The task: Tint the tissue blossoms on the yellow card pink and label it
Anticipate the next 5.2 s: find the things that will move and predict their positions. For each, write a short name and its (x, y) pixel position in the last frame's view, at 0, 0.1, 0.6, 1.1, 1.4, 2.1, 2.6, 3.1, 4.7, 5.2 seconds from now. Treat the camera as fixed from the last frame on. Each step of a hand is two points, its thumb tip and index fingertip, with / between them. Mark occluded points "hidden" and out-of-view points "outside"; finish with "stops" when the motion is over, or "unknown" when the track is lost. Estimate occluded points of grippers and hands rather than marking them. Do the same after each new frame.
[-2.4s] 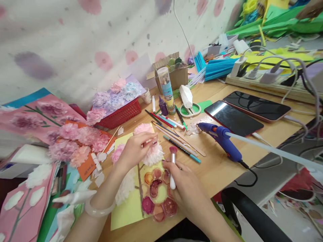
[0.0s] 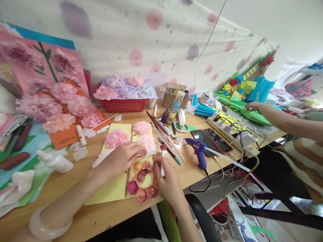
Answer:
white-handled makeup brush: (163, 161) (162, 161) (162, 162) (162, 161) (162, 161) (163, 162) (162, 161) (168, 165) (161, 171) (145, 166)
flower-shaped blush palette: (143, 181) (143, 181) (144, 182) (145, 182) (144, 182) (145, 180) (145, 181) (144, 179) (135, 187) (134, 188)
clear lid with round pink blush pan: (141, 152) (143, 144) (147, 141) (132, 130) (123, 133) (54, 168) (64, 186) (68, 180) stops
left hand: (140, 149)/(146, 148) (142, 147)/(149, 145) (150, 138)/(150, 138) (128, 125)/(133, 124) (126, 133)/(127, 130) (59, 179)/(61, 166) (75, 186)/(67, 179) (132, 201)/(109, 177) (143, 209)/(129, 165) (143, 211)/(128, 166)
right hand: (156, 165)/(152, 162) (157, 165)/(152, 162) (156, 167)/(152, 162) (158, 166)/(152, 161) (157, 165)/(152, 162) (156, 166)/(152, 163) (156, 163)/(154, 161) (164, 164)/(161, 159) (145, 155)/(154, 171) (143, 157)/(151, 170)

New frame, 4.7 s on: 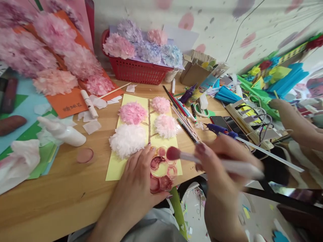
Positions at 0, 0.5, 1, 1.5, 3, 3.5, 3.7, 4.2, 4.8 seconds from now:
white-handled makeup brush: (212, 163) (174, 150) (176, 150) (176, 149) (159, 112) (172, 107) (186, 112) (190, 124) (180, 148)
left hand: (166, 188)/(157, 148) (164, 188)/(155, 148) (163, 188)/(154, 147) (162, 185)/(151, 147) (165, 184)/(153, 149) (160, 182)/(152, 150) (158, 181)/(151, 150) (159, 179)/(152, 148) (161, 183)/(153, 149)
right hand: (186, 140)/(197, 160) (171, 140)/(182, 155) (168, 139)/(177, 152) (175, 134)/(180, 150) (163, 102)/(171, 117) (175, 93)/(176, 109) (183, 96)/(179, 113) (193, 113)/(187, 128) (172, 138)/(177, 146)

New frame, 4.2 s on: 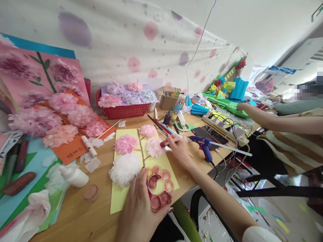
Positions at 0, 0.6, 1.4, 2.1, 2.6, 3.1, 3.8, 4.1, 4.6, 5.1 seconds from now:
white-handled makeup brush: (171, 141) (169, 163) (169, 144) (168, 141) (168, 139) (161, 150) (166, 158) (166, 164) (162, 156) (173, 137)
right hand: (170, 133)/(171, 145) (160, 156)/(166, 162) (166, 141)/(167, 148) (163, 137)/(164, 146) (157, 136)/(158, 146) (153, 149)/(154, 154) (160, 162)/(165, 162) (160, 167)/(168, 167) (154, 155)/(165, 162) (166, 134)/(172, 140)

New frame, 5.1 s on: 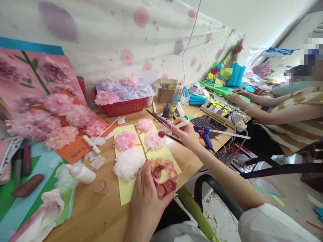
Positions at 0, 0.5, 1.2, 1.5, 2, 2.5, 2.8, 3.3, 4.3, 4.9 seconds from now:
white-handled makeup brush: (173, 128) (168, 141) (151, 144) (149, 134) (146, 125) (165, 145) (170, 151) (168, 158) (162, 122) (165, 127)
right hand: (167, 126)/(172, 131) (161, 141)/(165, 145) (147, 141)/(150, 141) (146, 134)/(149, 135) (141, 128)/(149, 131) (158, 144)/(163, 140) (165, 153)/(168, 153) (170, 157)/(165, 164) (157, 120)/(165, 123) (162, 124)/(168, 126)

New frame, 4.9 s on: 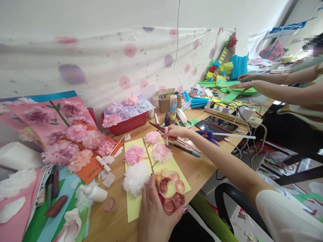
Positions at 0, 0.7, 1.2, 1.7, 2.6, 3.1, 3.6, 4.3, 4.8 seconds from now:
white-handled makeup brush: (167, 138) (169, 139) (171, 132) (164, 135) (149, 143) (171, 161) (183, 160) (187, 173) (186, 154)
flower-shaped blush palette: (170, 190) (171, 191) (169, 192) (170, 193) (173, 190) (173, 189) (172, 187) (171, 187) (171, 183)
left hand: (174, 203)/(154, 176) (176, 203)/(155, 175) (179, 211)/(151, 174) (179, 211)/(152, 175) (177, 206)/(151, 175) (176, 210)/(152, 176) (178, 208)/(152, 176) (182, 208)/(153, 175) (120, 214)/(104, 219)

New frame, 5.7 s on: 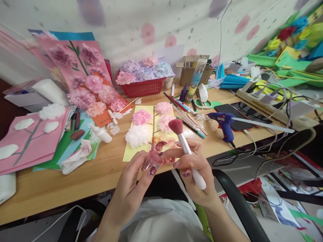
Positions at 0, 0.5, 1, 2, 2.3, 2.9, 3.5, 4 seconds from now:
white-handled makeup brush: (186, 152) (188, 147) (185, 147) (191, 141) (210, 142) (199, 144) (220, 131) (246, 138)
clear lid with round pink blush pan: (153, 160) (155, 158) (156, 156) (150, 135) (151, 135) (156, 153) (140, 150) (139, 149)
left hand: (153, 164)/(158, 153) (161, 156)/(162, 152) (171, 156)/(170, 152) (165, 134)/(163, 127) (168, 128)/(162, 131) (158, 143)/(160, 141) (129, 142)/(135, 139) (127, 139)/(135, 139)
right hand: (183, 166)/(173, 168) (173, 169)/(179, 151) (174, 166)/(178, 150) (173, 164)/(182, 142) (186, 156)/(200, 144) (185, 151)/(196, 153) (199, 136)/(214, 139) (219, 141)/(236, 148)

